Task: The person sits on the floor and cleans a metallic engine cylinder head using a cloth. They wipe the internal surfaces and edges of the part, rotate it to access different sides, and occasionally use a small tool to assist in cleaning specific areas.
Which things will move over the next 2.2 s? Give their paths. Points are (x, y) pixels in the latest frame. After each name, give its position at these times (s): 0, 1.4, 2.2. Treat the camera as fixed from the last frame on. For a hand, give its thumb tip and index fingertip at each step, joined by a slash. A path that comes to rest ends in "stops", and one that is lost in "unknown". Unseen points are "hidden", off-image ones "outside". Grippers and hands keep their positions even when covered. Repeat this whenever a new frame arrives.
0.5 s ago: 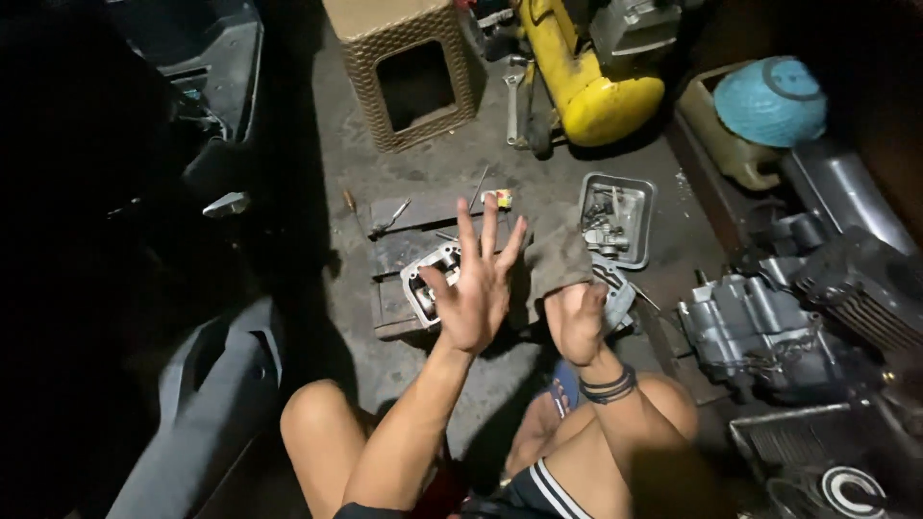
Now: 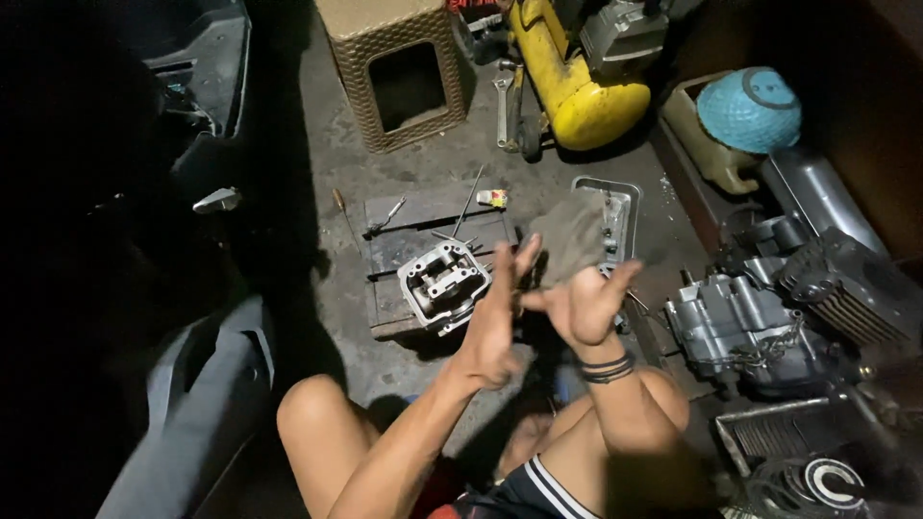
gray cleaning cloth: (567, 239) (566, 256) (542, 267)
left hand: (514, 374)/(502, 242) (458, 291)/(470, 215) (448, 305)/(456, 214)
right hand: (645, 260)/(559, 217) (589, 279)/(549, 242) (540, 303)/(547, 308)

